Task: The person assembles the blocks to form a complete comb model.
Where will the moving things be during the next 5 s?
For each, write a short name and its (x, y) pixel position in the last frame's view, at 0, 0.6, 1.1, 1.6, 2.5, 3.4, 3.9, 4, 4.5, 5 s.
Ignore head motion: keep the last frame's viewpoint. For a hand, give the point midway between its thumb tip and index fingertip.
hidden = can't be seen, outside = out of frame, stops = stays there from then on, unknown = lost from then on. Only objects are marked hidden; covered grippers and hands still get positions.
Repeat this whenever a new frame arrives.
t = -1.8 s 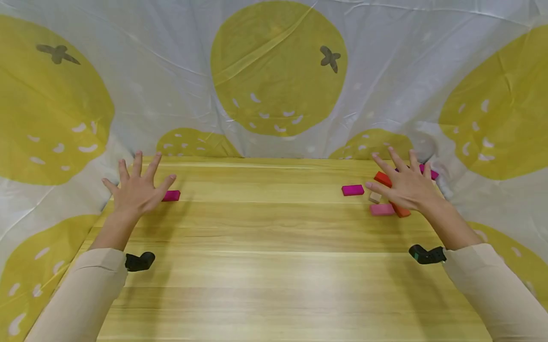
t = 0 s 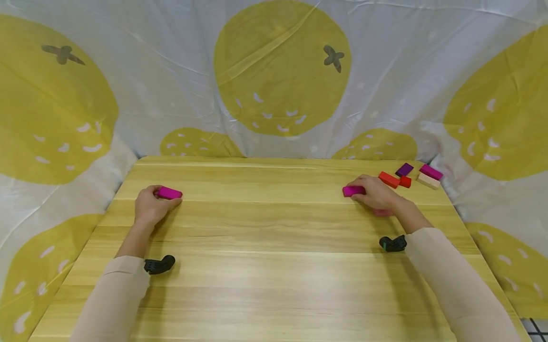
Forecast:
magenta rectangular block: (170, 193) (190, 186) (220, 174) (249, 172) (285, 177) (291, 176) stops
magenta rectangular block: (354, 191) (345, 190) (328, 190) (311, 193) (295, 191) (291, 193) (290, 192) stops
left hand: (164, 194) (184, 186) (214, 176) (244, 173) (280, 176) (282, 173) stops
right hand: (344, 193) (335, 194) (319, 193) (302, 196) (287, 194) (286, 195) (286, 192) (285, 191) (285, 190) (291, 191)

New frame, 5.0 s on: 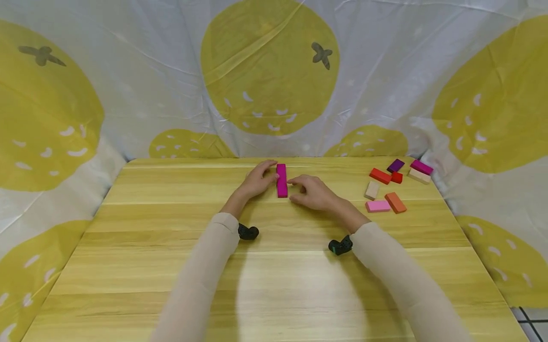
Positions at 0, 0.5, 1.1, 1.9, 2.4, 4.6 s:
light pink block: (378, 206) (378, 206) (377, 205) (363, 202) (330, 198) (286, 204)
right hand: (284, 191) (327, 192) (365, 205) (351, 204) (320, 200) (282, 206)

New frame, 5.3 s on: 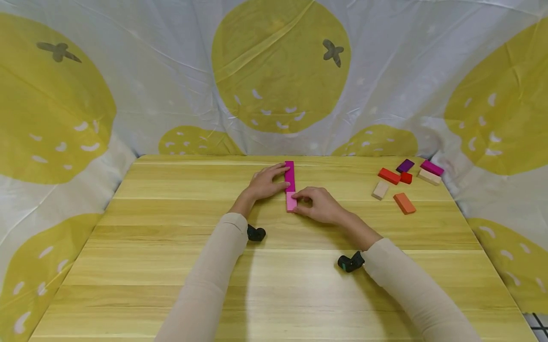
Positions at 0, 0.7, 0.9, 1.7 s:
right hand: (287, 204) (287, 203) (286, 202) (345, 181)

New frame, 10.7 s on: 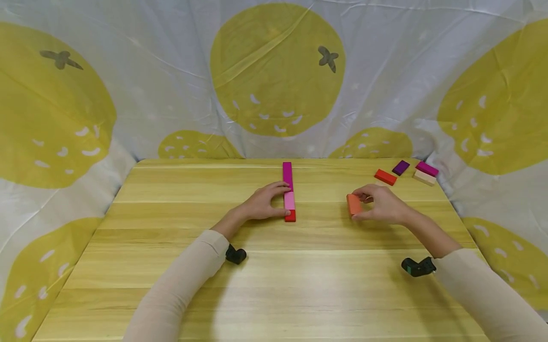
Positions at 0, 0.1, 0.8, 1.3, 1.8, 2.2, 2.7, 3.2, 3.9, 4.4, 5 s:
orange rectangular block: (355, 205) (350, 206) (315, 222) (299, 232) (294, 232) stops
right hand: (347, 207) (342, 208) (308, 224) (292, 235) (290, 232) (289, 237) (287, 236) (286, 236) (287, 236) (301, 225) (343, 200)

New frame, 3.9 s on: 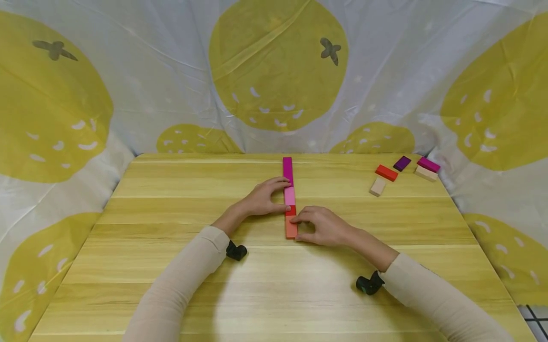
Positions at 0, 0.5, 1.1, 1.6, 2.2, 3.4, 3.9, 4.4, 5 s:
plain wooden block: (378, 186) (378, 186) (378, 186) (378, 186) (378, 186) (350, 194) (332, 205) (312, 228) (297, 251)
right hand: (287, 232) (302, 221) (344, 196) (370, 185) (372, 188) (346, 195) (327, 206) (307, 229) (291, 254)

